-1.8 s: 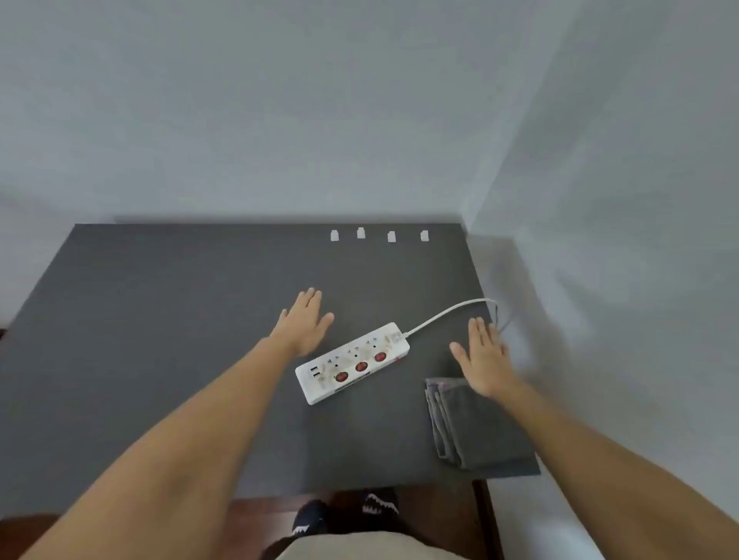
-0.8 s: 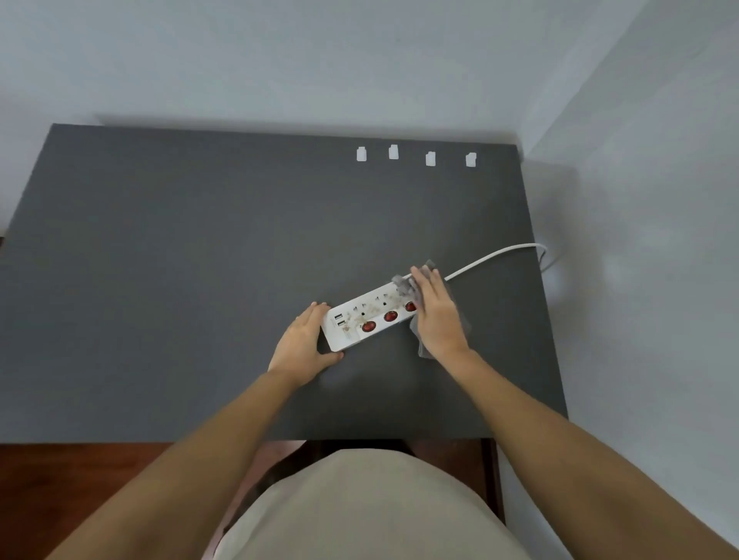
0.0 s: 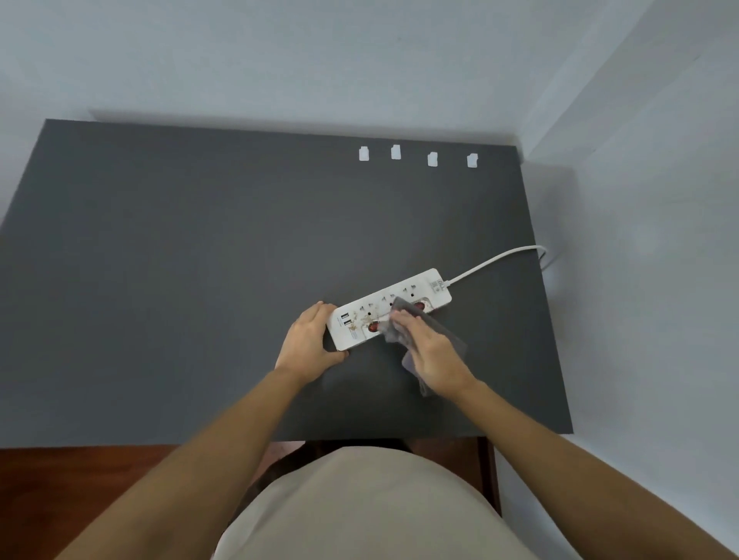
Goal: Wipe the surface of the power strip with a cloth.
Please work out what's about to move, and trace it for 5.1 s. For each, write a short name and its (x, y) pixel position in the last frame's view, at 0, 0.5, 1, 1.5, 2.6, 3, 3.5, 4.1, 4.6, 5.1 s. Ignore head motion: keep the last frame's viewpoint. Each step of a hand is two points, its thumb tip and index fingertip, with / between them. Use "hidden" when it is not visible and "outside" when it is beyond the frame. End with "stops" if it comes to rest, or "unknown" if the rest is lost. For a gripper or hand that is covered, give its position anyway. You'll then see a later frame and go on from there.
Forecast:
white power strip with cable: (389, 308) (390, 309) (389, 310) (392, 311) (401, 303) (401, 299) (401, 300) (396, 313) (405, 310) (411, 305)
gray cloth: (423, 339) (418, 337) (431, 327) (452, 302) (442, 297) (412, 304) (466, 286) (437, 299) (409, 303) (464, 298)
left hand: (348, 353)/(338, 312) (350, 355)/(338, 312) (352, 355)/(340, 313) (354, 356)/(342, 314) (349, 328)/(352, 313) (350, 329)/(349, 312) (356, 327)/(351, 307) (347, 319)/(357, 309) (348, 306)/(364, 317) (372, 329)/(368, 323)
right hand: (408, 339)/(397, 312) (400, 331)/(391, 314) (428, 331)/(422, 316) (444, 319)/(425, 287) (421, 314)/(406, 274) (403, 333)/(379, 291) (445, 303)/(435, 263) (439, 330)/(415, 299) (416, 332)/(385, 310) (468, 303)/(463, 275)

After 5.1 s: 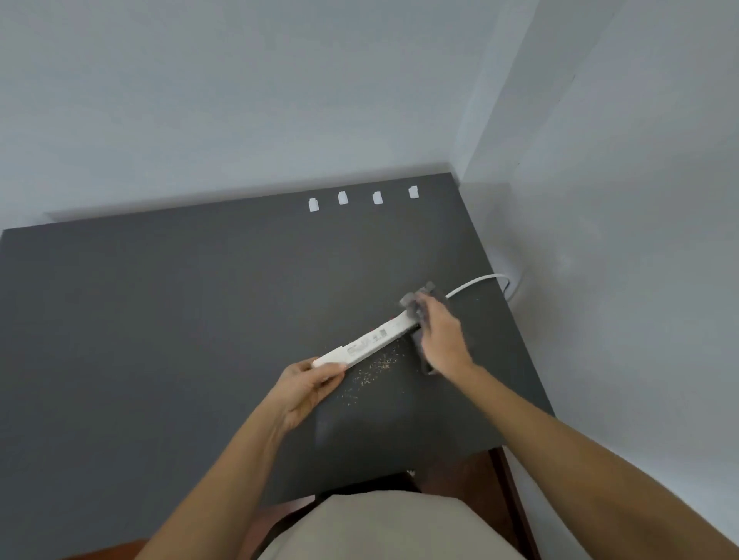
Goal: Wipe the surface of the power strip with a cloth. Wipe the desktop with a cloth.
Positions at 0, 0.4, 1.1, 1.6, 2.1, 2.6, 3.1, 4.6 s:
white power strip with cable: (378, 337) (375, 310) (371, 273) (332, 245) stops
gray cloth: (424, 320) (445, 284) (466, 278) (491, 231) (513, 189) (351, 380) (282, 398) (328, 381)
left hand: (343, 368)/(340, 363) (353, 357)/(330, 311) (334, 308)/(324, 258) (306, 272)/(294, 240) (295, 279)/(264, 245) (242, 370)/(232, 344) (229, 367)/(232, 349) (252, 356)/(237, 338)
right hand: (430, 324)/(420, 298) (440, 258)/(434, 280) (434, 235)/(445, 271) (477, 195)/(485, 220) (533, 146)/(523, 175) (357, 319)/(344, 348) (275, 423)/(267, 396) (317, 410)/(310, 380)

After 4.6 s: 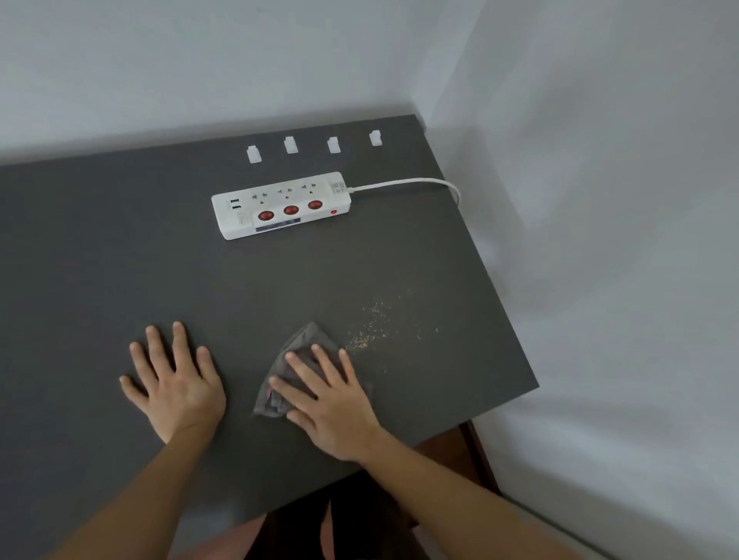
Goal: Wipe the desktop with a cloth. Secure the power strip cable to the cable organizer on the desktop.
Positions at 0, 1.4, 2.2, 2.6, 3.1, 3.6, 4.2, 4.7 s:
gray cloth: (300, 372) (508, 343) (491, 321) (566, 313) (436, 328) (392, 296) (439, 331) (464, 330)
left hand: (199, 353)/(175, 331) (199, 353)/(174, 332) (199, 354)/(173, 331) (209, 352)/(180, 330) (426, 318)/(433, 290) (446, 271)/(422, 282) (434, 362)/(439, 318) (426, 288)/(419, 255)
right hand: (292, 408)/(279, 374) (493, 357)/(493, 333) (479, 348)/(477, 327) (597, 315)/(580, 320) (464, 305)/(448, 275) (445, 286)/(440, 290) (477, 362)/(468, 322) (475, 266)/(474, 251)

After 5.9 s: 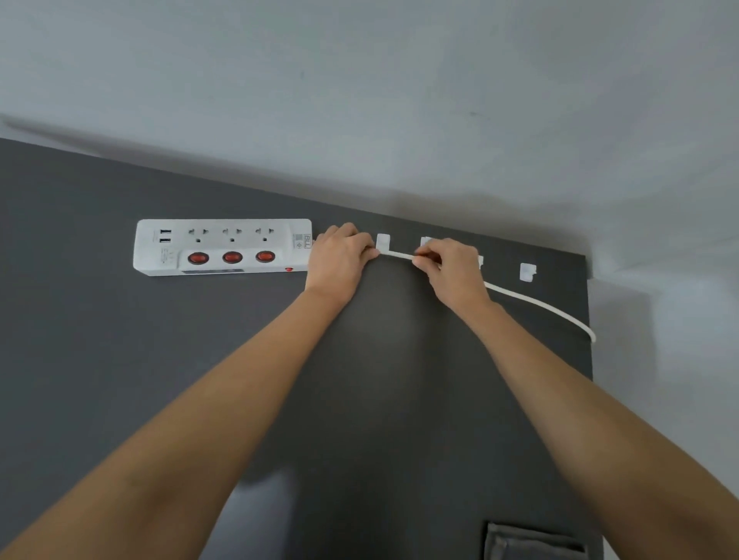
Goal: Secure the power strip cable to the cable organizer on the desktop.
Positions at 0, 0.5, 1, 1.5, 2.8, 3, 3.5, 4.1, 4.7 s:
white power strip with cable: (224, 246) (219, 244) (220, 243) (223, 234) (225, 232) (225, 233) (228, 233) (232, 232) (254, 233)
left hand: (373, 245)/(365, 250) (371, 243)/(363, 246) (372, 244)/(363, 249) (391, 245)/(386, 217) (416, 240)/(412, 241) (429, 244)/(434, 221) (466, 260)/(466, 258) (468, 253)/(467, 251) (522, 275)/(518, 272)
right hand: (417, 259)/(416, 255) (383, 237)/(385, 236) (407, 246)/(392, 242) (435, 229)/(429, 219) (429, 240)/(427, 243) (494, 245)/(484, 243) (482, 264)/(474, 257) (486, 260)/(477, 255) (537, 266)/(533, 266)

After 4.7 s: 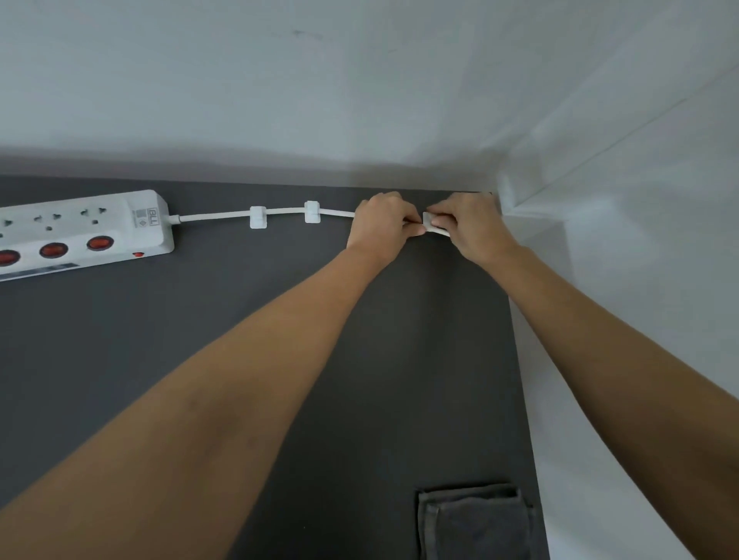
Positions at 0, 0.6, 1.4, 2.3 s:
white power strip with cable: (55, 234) (61, 235) (41, 238) (37, 240)
left hand: (423, 226)/(419, 223) (422, 217)/(417, 220) (369, 230)/(367, 212) (353, 233)/(353, 196)
right hand: (436, 213)/(435, 213) (432, 209)/(427, 210) (378, 231)/(376, 209) (390, 226)/(384, 193)

